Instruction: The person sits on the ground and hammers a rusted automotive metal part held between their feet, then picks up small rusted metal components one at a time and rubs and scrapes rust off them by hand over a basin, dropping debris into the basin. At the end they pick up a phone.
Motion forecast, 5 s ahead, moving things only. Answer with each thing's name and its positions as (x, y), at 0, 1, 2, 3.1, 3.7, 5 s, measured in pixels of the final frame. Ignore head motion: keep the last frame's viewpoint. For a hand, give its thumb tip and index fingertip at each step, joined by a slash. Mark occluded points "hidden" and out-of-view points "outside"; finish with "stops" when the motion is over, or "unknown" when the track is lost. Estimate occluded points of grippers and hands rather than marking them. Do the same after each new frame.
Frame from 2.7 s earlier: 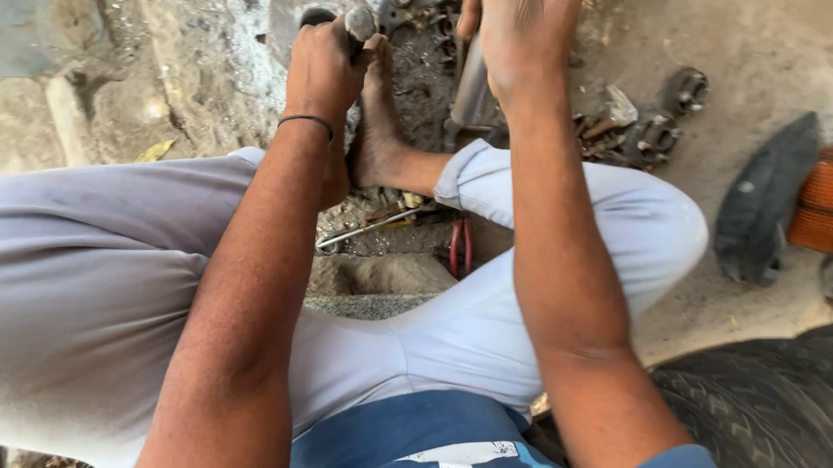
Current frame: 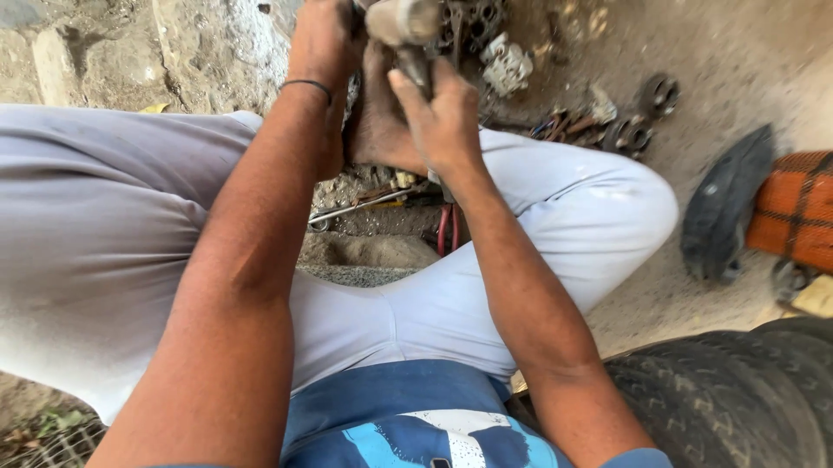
steel sledge hammer with metal handle: (409, 49) (498, 79) (400, 43) (512, 65) (495, 54) (719, 74)
steel chisel: hidden outside hidden outside outside (386, 16)
right hand: (405, 77)/(414, 77) (470, 105)/(477, 123) (402, 86)/(417, 83) (474, 116)/(481, 134) (460, 100)/(470, 114) (605, 75)/(587, 102)

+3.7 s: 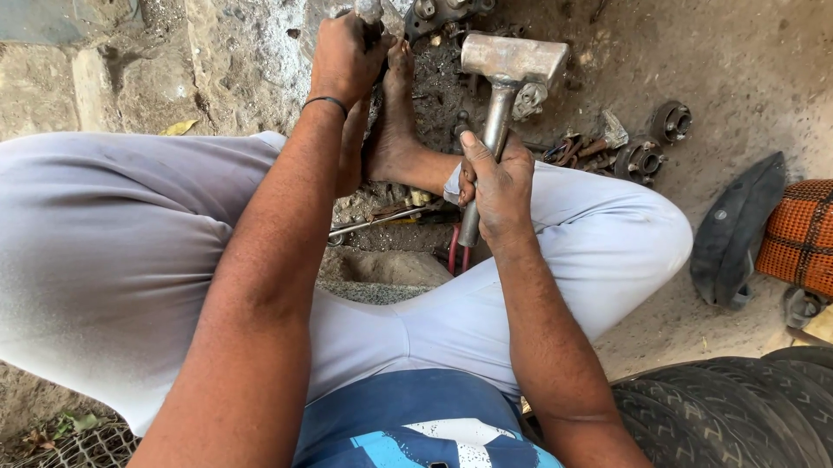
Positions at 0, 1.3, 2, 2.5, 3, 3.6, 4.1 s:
steel sledge hammer with metal handle: (504, 94) (713, 141) (522, 102) (524, 99) (448, 59) (514, 84) (573, 105)
steel chisel: (370, 23) (400, 49) (374, 10) (378, 12) (401, 47) (414, 42) (370, 11)
left hand: (394, 34)/(376, 36) (401, 55)/(396, 28) (403, 19)/(381, 23) (407, 23)/(386, 32) (417, 48)/(409, 27) (415, 48)/(409, 34) (401, 9)/(385, 15)
right hand: (470, 136)/(478, 148) (605, 135)/(589, 155) (490, 153)/(494, 170) (493, 151)/(492, 162) (450, 121)/(459, 124) (708, 171)/(692, 186) (515, 164)/(520, 180)

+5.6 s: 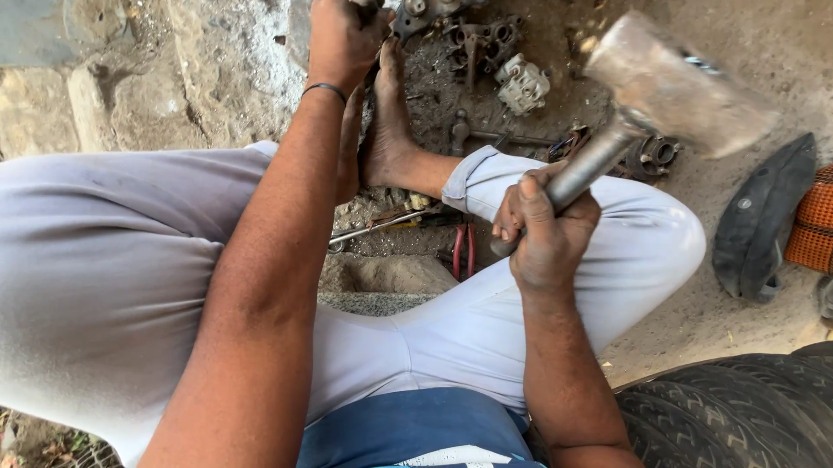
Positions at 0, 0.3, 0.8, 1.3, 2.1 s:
steel sledge hammer with metal handle: (627, 127) (616, 118) (617, 129) (592, 127) (448, 45)
steel chisel: (366, 9) (368, 1) (372, 7) (384, 7) (403, 8)
left hand: (391, 6)/(376, 1) (392, 6)/outside (393, 11)/(374, 2) (401, 5)/outside (403, 20)/outside
right hand: (529, 181)/(526, 189) (532, 178)/(530, 182) (527, 181)/(529, 187) (514, 185)/(515, 187) (432, 113)/(450, 111)

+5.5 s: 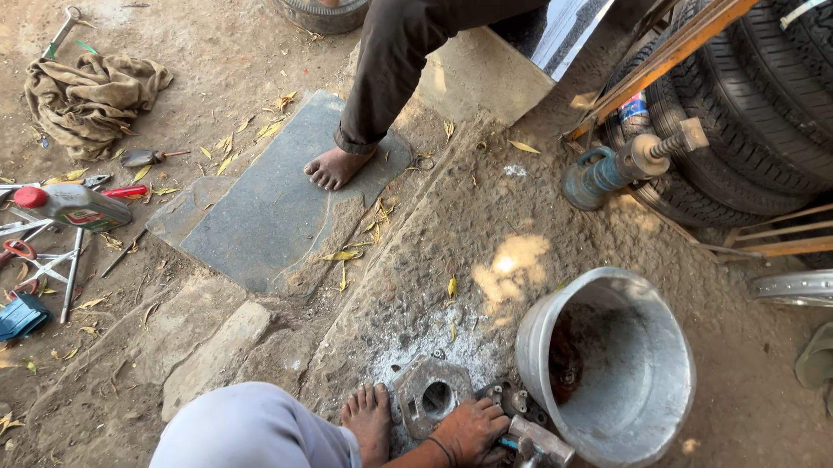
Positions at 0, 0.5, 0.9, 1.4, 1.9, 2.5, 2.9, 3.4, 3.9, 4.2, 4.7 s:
steel chisel: (502, 441) (498, 428) (463, 442) (465, 444) (463, 450) (462, 464) (454, 457) (456, 444) (444, 436) (448, 452) (448, 465)
left hand: (503, 453)/(500, 428) (493, 440)/(496, 421) (480, 460)/(460, 444) (473, 466)/(458, 459) outside outside outside/(451, 458) (464, 460)/(451, 460) (449, 458)/(436, 452) outside outside

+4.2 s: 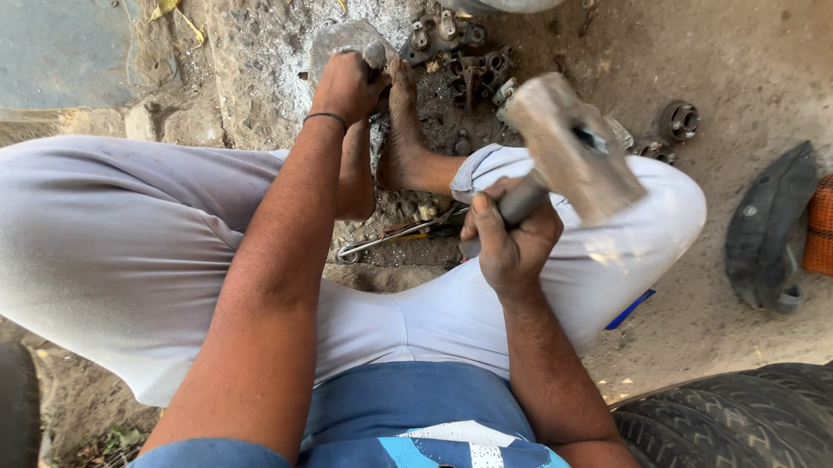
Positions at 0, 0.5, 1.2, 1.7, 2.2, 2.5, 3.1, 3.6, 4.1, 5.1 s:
steel sledge hammer with metal handle: (549, 172) (411, 95) (407, 75) (475, 88) (468, 96) (476, 93) (466, 98) (460, 101) (456, 103) (466, 98)
steel chisel: (374, 62) (374, 66) (381, 67) (350, 46) (371, 95) (367, 81) (363, 81) (360, 58) (363, 64) (373, 32)
left hand: (388, 76)/(378, 85) (389, 77)/(386, 75) (382, 85)/(381, 74) (374, 50)/(356, 46) (374, 94)/(371, 88) (370, 79)/(368, 69) (379, 77)/(373, 67) (370, 68)/(362, 65) (377, 81)/(367, 67) (412, 11)/(404, 6)
right hand: (484, 196)/(489, 201) (401, 130)/(414, 136) (420, 127)/(431, 138) (449, 135)/(461, 152) (444, 140)/(450, 157) (450, 137)/(456, 156) (443, 142)/(449, 161) (439, 145)/(441, 157) (435, 146)/(439, 158) (441, 145)/(448, 164)

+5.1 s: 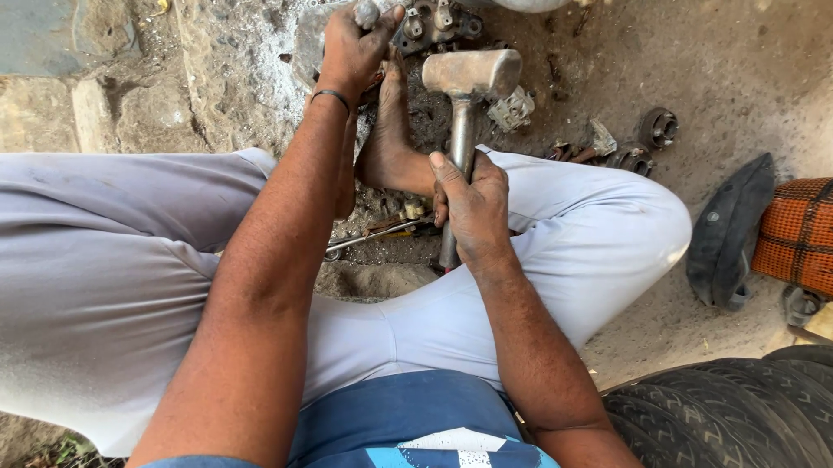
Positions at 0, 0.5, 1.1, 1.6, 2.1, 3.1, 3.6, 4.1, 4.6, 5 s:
steel sledge hammer with metal handle: (465, 107) (466, 99) (426, 69) (412, 72) (474, 109) (432, 75) (583, 124) (507, 100) (490, 106) (478, 92)
steel chisel: (364, 22) (368, 41) (363, 42) (368, 56) (350, 32) (379, 66) (393, 71) (328, 19) (324, 56) (324, 38)
rusted cylindrical metal part: (375, 78) (375, 78) (375, 78) (375, 78) (375, 78) (375, 78) (375, 78) (375, 78) (367, 58) (372, 58)
left hand: (410, 4)/outside (383, 56)/(367, 45) (383, 60)/(370, 54) (387, 66)/(380, 51) (385, 40)/(362, 37) (396, 74)/(386, 57) (393, 75)/(388, 53) (361, 3)/(339, 8) (345, 41)/(342, 39) (349, 48)/(341, 56)
right hand: (436, 155)/(442, 174) (436, 151)/(445, 165) (412, 124)/(420, 129) (408, 109)/(412, 112) (450, 155)/(457, 177) (425, 127)/(431, 140) (500, 132)/(503, 135) (468, 151)/(475, 166) (468, 134)/(468, 152) (458, 123)/(455, 138)

